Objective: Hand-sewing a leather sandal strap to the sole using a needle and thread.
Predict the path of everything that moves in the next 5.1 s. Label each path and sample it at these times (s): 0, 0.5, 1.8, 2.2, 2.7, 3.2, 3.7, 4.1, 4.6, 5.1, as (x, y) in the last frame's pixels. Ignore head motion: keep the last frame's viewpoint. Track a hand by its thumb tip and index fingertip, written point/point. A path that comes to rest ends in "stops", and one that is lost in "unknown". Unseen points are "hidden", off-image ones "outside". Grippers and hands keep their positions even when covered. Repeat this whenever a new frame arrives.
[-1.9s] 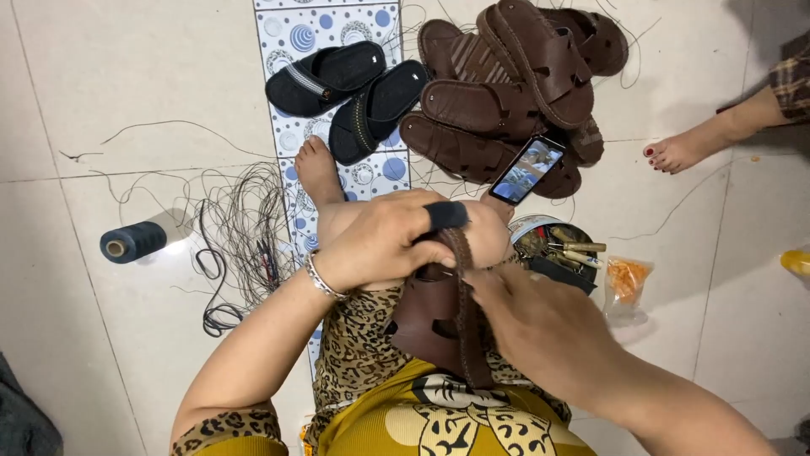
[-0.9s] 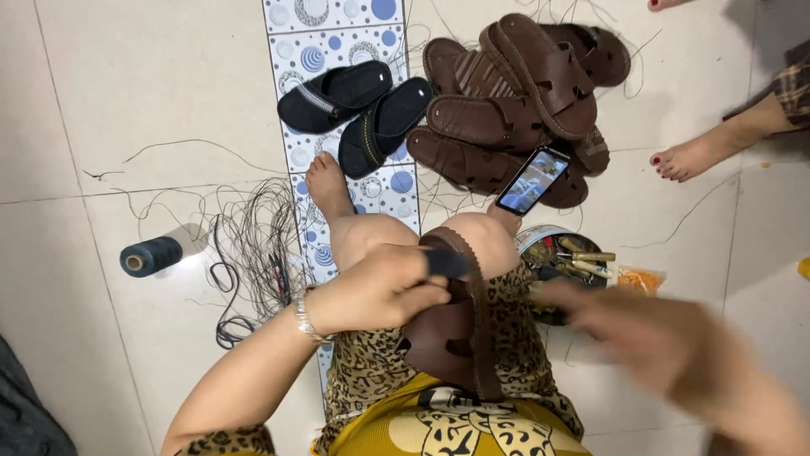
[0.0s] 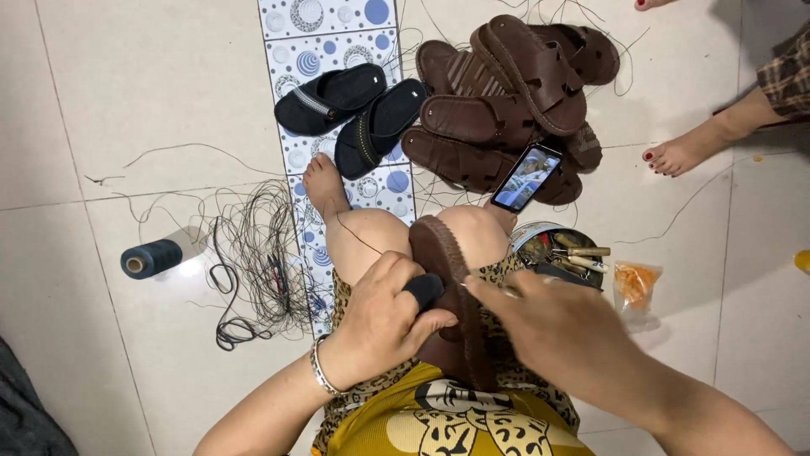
stitching awl: (500, 289) (466, 282) (518, 288) (509, 288) (484, 283) (489, 295) (602, 325) (576, 345) (560, 329) hidden
dark sewing thread: (359, 238) (364, 241) (391, 239) (386, 230) (444, 277) (449, 290) (501, 304) (377, 248) (436, 272) (438, 279)
left hand: (456, 316)/(431, 300) (443, 304)/(421, 294) (355, 227)/(347, 218) (454, 314)/(431, 294) (422, 271)/(428, 258) (427, 298)/(435, 302) (404, 249)/(415, 242) (323, 219)/(313, 193) (409, 273)/(410, 268) (405, 284)/(409, 280)
right hand: (514, 310)/(478, 274) (480, 286)/(471, 269) (520, 310)/(491, 276) (522, 303)/(482, 273) (487, 295)/(494, 275) (487, 306)/(497, 280) (596, 359)/(567, 296) (536, 357)/(531, 342) (518, 342)/(513, 315) (519, 316)/(496, 296)

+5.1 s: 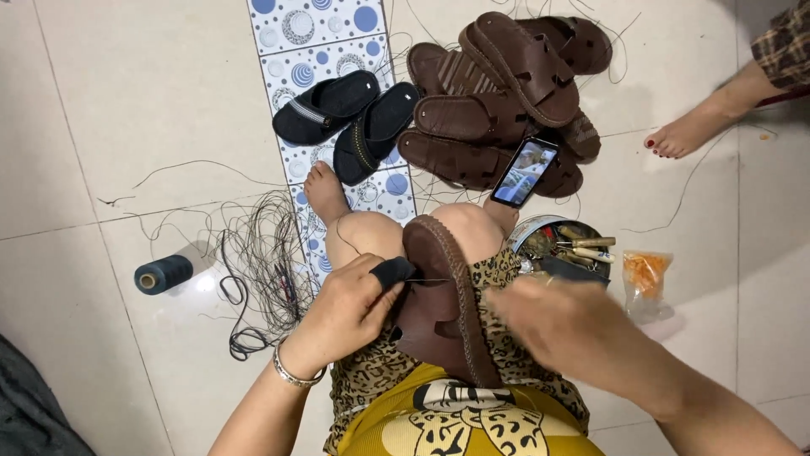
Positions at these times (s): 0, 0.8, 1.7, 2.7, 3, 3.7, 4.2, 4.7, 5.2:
brown leather sandal: (445, 301) (445, 301) (445, 301) (445, 297) (447, 297) (444, 294) (447, 323) (447, 323) (431, 306)
stitching awl: hidden hidden hidden hidden hidden (531, 274) (505, 339) (495, 306) (486, 277)
dark sewing thread: (430, 280) (373, 245) (365, 245) (343, 246) (341, 245) (350, 236) (350, 260) (383, 226) (305, 223)
left hand: (397, 287)/(402, 282) (247, 223)/(285, 230) (264, 170)/(284, 197) (435, 296)/(413, 278) (441, 293)/(416, 270) (453, 288)/(412, 279) (473, 358)/(467, 329) (235, 231)/(213, 238) (411, 266)/(401, 241)
right hand: (514, 313)/(489, 293) (763, 156)/(771, 145) (505, 241)/(511, 296) (504, 287)/(486, 248) (494, 280)/(472, 247) (503, 267)/(499, 276) (478, 347)/(478, 345) (507, 293)/(481, 265) (496, 300)/(449, 278)

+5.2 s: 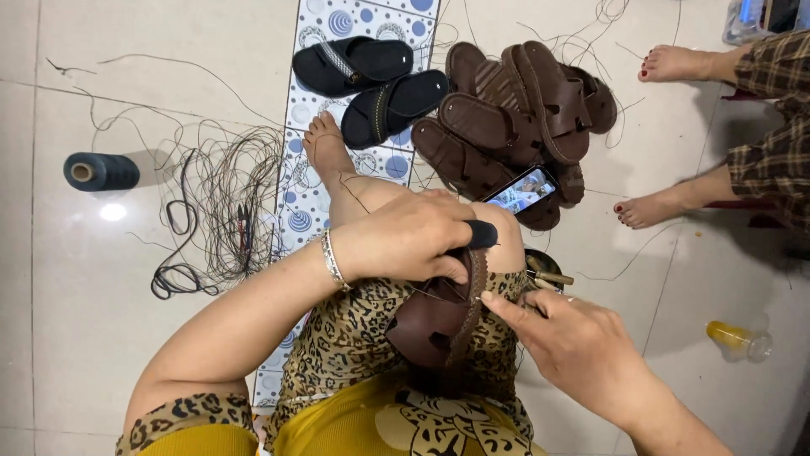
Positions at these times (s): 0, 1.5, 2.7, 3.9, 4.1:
brown leather sandal: (439, 319) (447, 316) (450, 299) stops
stitching awl: (525, 308) (612, 356) hidden (531, 374) (527, 375)
dark sewing thread: (357, 199) (533, 330) (435, 277) (523, 313) (523, 307)
left hand: (454, 277)/(452, 249) (431, 273)/(436, 263) (406, 291)/(378, 270) (412, 287)/(404, 290) (406, 301)/(415, 268)
right hand: (525, 332)/(490, 299) (609, 377)/(599, 321) (584, 297)/(568, 295) (525, 328)/(504, 295) (522, 323)/(503, 286)

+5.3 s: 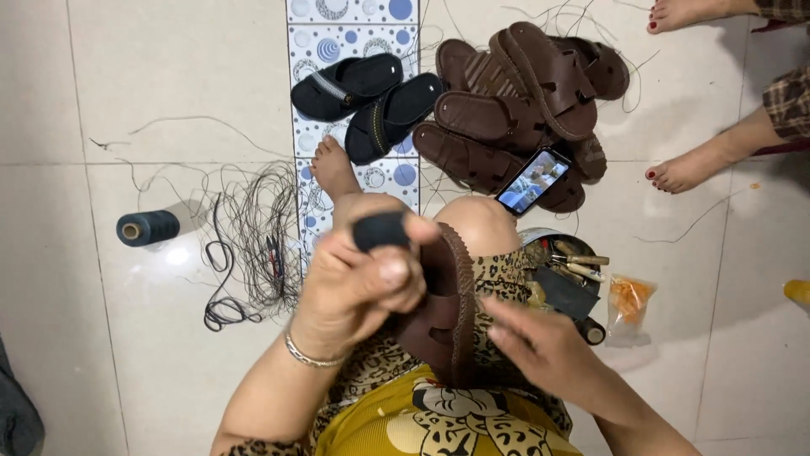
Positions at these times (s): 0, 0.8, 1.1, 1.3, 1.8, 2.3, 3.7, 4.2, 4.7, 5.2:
brown leather sandal: (440, 310) (440, 310) (440, 310) (440, 310) (438, 306) (437, 296) (453, 294) (443, 297) stops
stitching awl: hidden hidden (580, 263) (560, 271) (519, 286) (490, 282) (543, 328) hidden hidden hidden
dark sewing thread: (437, 272) (391, 214) (411, 265) (388, 247) (418, 282) (411, 278) (496, 280) (436, 268) (430, 274) (384, 214)
left hand: (402, 263)/(410, 211) (325, 119)/(331, 113) (349, 264)/(363, 283) (210, 226)/(201, 241) (450, 265)/(441, 245) (388, 247)/(360, 262) (441, 287)/(430, 290) (415, 252)/(415, 253) (403, 291)/(416, 275) (271, 174)/(320, 154)
right hand: (496, 333)/(487, 298) (544, 234)/(532, 256) (547, 282)/(545, 212) (553, 286)/(538, 228) (533, 310)/(486, 281) (485, 291)/(493, 266) (541, 292)/(535, 319) (521, 297)/(513, 314) (568, 239)/(560, 238) (485, 314)/(480, 297)

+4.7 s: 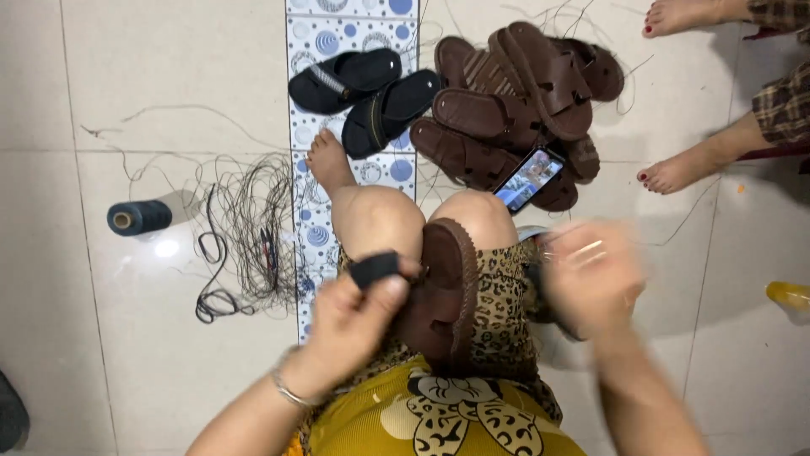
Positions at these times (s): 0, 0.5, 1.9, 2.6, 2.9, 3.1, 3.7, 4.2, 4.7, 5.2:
stitching awl: hidden hidden (516, 274) (482, 267) (483, 276) (535, 284) (540, 345) hidden hidden hidden
dark sewing thread: (428, 272) (385, 211) (412, 281) (453, 268) (446, 276) (478, 281) (510, 289) (474, 306) (422, 269) (382, 254)
left hand: (402, 289)/(416, 272) (277, 169)/(326, 149) (441, 260)/(456, 237) (438, 311)/(427, 307) (429, 264)/(421, 268) (441, 269)/(434, 271) (445, 248)/(451, 233) (453, 320)/(472, 286) (381, 262)/(403, 258) (163, 134)/(191, 147)
right hand: (560, 240)/(553, 238) (481, 312)/(476, 295) (540, 302)/(489, 263) (492, 271)/(495, 256) (485, 277)/(483, 249) (576, 305)/(527, 271) (524, 299)/(547, 329) (472, 308)/(470, 291) (592, 238)/(605, 199) (514, 274)/(512, 313)

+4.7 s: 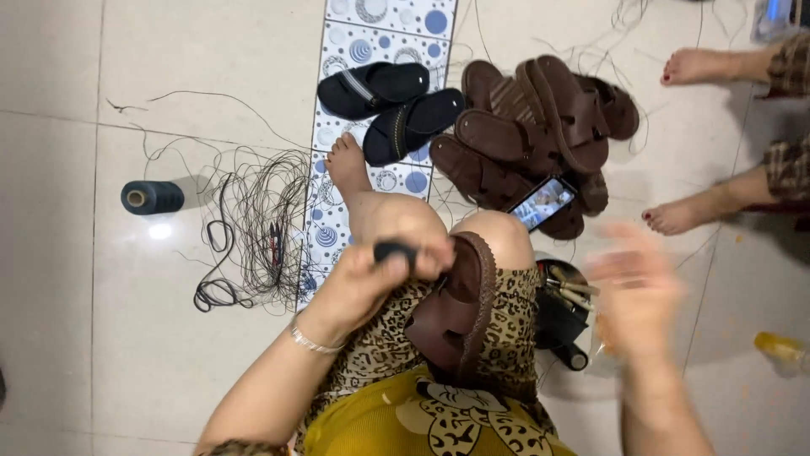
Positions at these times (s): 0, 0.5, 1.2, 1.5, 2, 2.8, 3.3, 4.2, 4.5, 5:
brown leather sandal: (454, 309) (454, 309) (454, 309) (454, 309) (446, 310) (464, 318) (469, 323) (456, 302) stops
stitching awl: hidden hidden (558, 285) (521, 288) (479, 275) (528, 322) (563, 354) hidden hidden hidden
dark sewing thread: (445, 279) (402, 263) (384, 268) (435, 281) (442, 280) (482, 282) (510, 284) (456, 255) (402, 228) (391, 265)
left hand: (408, 267)/(428, 266) (206, 131)/(230, 146) (256, 211)/(258, 232) (395, 223)/(396, 214) (460, 264)/(447, 248) (465, 302)/(454, 305) (476, 276)/(486, 258) (423, 196)/(451, 198) (315, 125)/(345, 165) (265, 196)/(281, 209)
right hand: (600, 270)/(615, 233) (531, 293)/(524, 332) (554, 302)/(539, 248) (525, 307)/(493, 279) (486, 279)/(491, 271) (493, 293)/(487, 273) (542, 310)/(546, 344) (502, 310)/(490, 268) (541, 276)/(523, 330) (552, 290)/(541, 241)

